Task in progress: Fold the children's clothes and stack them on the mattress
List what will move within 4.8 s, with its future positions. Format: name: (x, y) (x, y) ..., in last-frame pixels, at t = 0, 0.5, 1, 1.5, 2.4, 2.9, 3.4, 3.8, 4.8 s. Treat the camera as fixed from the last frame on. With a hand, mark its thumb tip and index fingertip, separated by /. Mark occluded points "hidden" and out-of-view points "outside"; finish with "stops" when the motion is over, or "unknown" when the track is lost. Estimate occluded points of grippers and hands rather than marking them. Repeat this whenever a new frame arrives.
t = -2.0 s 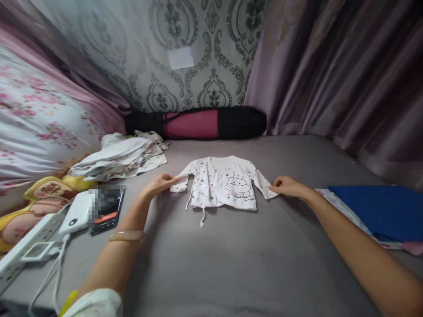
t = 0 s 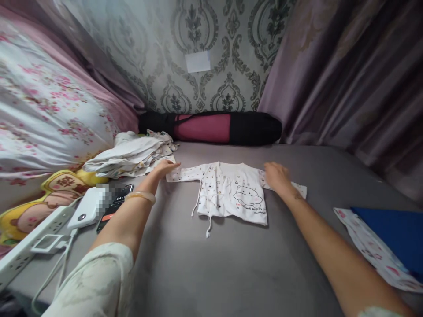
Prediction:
left hand: (181, 166)/(175, 169) (179, 166)/(177, 169) (173, 167)/(169, 165) (196, 182)/(198, 182) (216, 206)/(216, 203) (220, 199)/(220, 200) (230, 204)/(232, 205) (233, 220)/(236, 219) (204, 207)/(199, 212)
right hand: (266, 170)/(261, 168) (197, 173)/(200, 166) (196, 174)/(198, 167) (226, 181)/(224, 183) (226, 208)/(225, 200) (232, 200)/(229, 201) (229, 191)/(225, 192) (225, 193)/(221, 193) (257, 213)/(263, 220)

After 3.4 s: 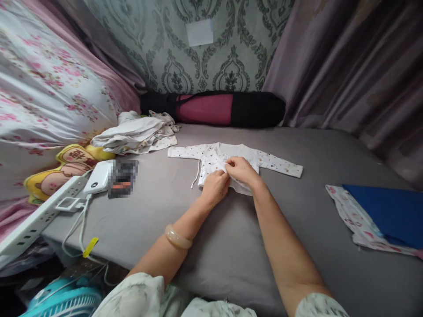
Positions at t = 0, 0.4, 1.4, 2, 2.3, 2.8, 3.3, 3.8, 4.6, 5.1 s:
left hand: (227, 178)/(229, 180) (230, 192)/(232, 192) (204, 180)/(198, 185) (196, 181)/(197, 177) (200, 176)/(200, 179) (223, 168)/(218, 168) (218, 164)/(218, 167) (215, 164)/(210, 157) (224, 169)/(219, 169) (224, 169)/(218, 170)
right hand: (227, 167)/(224, 168) (223, 169)/(219, 169) (252, 188)/(257, 194) (258, 190)/(256, 186) (254, 181)/(255, 188) (238, 168)/(243, 162) (223, 154)/(225, 155) (226, 153)/(225, 153) (233, 156)/(230, 155) (231, 154)/(228, 153)

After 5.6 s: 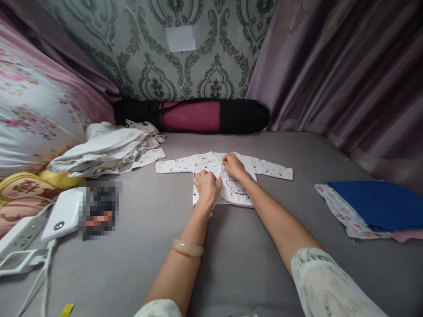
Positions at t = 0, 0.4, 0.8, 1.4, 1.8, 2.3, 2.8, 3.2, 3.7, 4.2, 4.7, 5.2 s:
left hand: (219, 179)/(215, 182) (217, 182)/(218, 178) (229, 183)/(225, 173) (226, 195)/(219, 180) (198, 190)/(193, 189) (196, 195)/(192, 199) (193, 198)/(191, 202) (195, 198)/(201, 192) (196, 198)/(201, 191) (198, 200)/(204, 192) (199, 200)/(204, 194) (193, 194)/(192, 195)
right hand: (225, 161)/(222, 161) (225, 164)/(222, 162) (233, 169)/(232, 161) (231, 189)/(230, 176) (227, 193)/(224, 180) (197, 181)/(198, 171) (194, 181)/(196, 170) (201, 165)/(205, 157) (198, 164)/(201, 155) (201, 160)/(202, 151) (228, 159)/(235, 153) (225, 182)/(226, 170)

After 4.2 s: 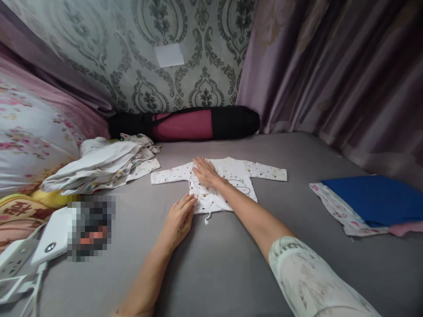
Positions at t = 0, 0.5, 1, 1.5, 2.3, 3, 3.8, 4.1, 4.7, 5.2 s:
left hand: (193, 208)/(199, 200) (195, 209)/(199, 202) (188, 203)/(187, 203) (193, 207)/(188, 213) (199, 212)/(203, 203) (199, 212)/(202, 205) (237, 175)/(239, 171) (245, 172)/(245, 165) (254, 180)/(248, 162) (229, 163)/(225, 159)
right hand: (195, 168)/(196, 159) (222, 164)/(230, 158) (220, 188)/(220, 176) (215, 198)/(216, 183) (229, 188)/(232, 176) (220, 197)/(218, 184) (280, 172)/(281, 170) unknown

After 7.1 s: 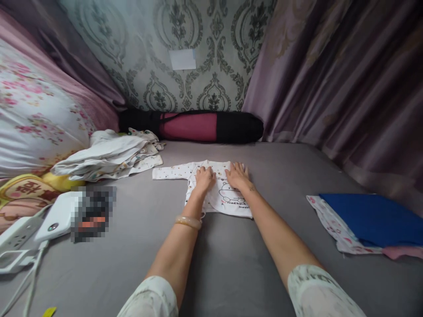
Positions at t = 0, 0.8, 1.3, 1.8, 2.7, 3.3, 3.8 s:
left hand: (213, 173)/(211, 169) (170, 169)/(170, 167) (160, 174)/(152, 175) (158, 169)/(158, 171) (165, 153)/(166, 155) (206, 157)/(206, 159) (197, 164)/(200, 159)
right hand: (225, 170)/(230, 164) (204, 170)/(207, 162) (201, 172)/(206, 164) (190, 172)/(190, 165) (186, 177)/(189, 163) (222, 163)/(216, 166) (216, 165)/(215, 165)

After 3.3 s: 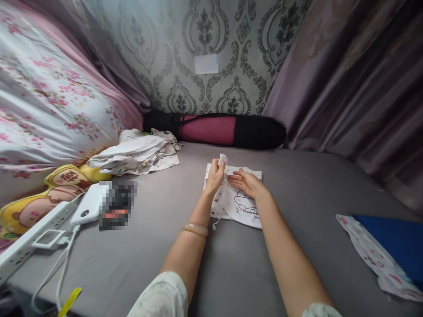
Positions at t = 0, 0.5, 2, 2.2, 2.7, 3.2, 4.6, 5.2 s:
left hand: (223, 162)/(223, 164) (213, 167)/(217, 163) (226, 177)/(224, 170) (226, 176)/(224, 169) (228, 176)/(224, 169) (223, 174)/(218, 168) (228, 178)/(224, 170) (221, 191)/(221, 182)
right hand: (239, 169)/(233, 172) (233, 171)/(231, 171) (229, 181)/(227, 171) (230, 180)/(228, 170) (234, 178)/(233, 170) (238, 177)/(243, 169) (231, 179)/(229, 172) (235, 194)/(234, 181)

